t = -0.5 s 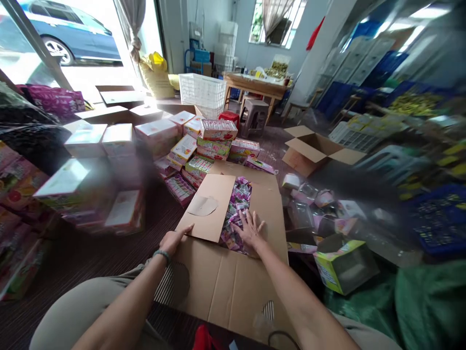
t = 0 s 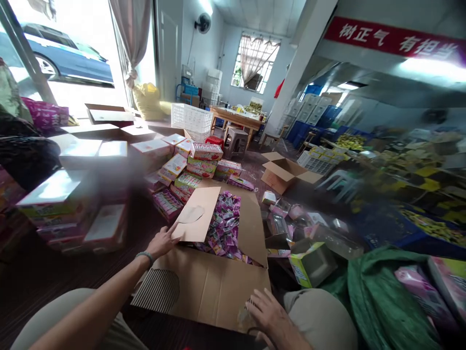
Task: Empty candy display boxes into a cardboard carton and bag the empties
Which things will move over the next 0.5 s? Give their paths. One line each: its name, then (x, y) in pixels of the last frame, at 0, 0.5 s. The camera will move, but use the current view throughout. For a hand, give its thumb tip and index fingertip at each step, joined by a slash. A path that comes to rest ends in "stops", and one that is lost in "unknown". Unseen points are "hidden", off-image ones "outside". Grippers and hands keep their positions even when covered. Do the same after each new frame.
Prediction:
right hand: (266, 342)/(245, 308) (270, 271)/(260, 268)

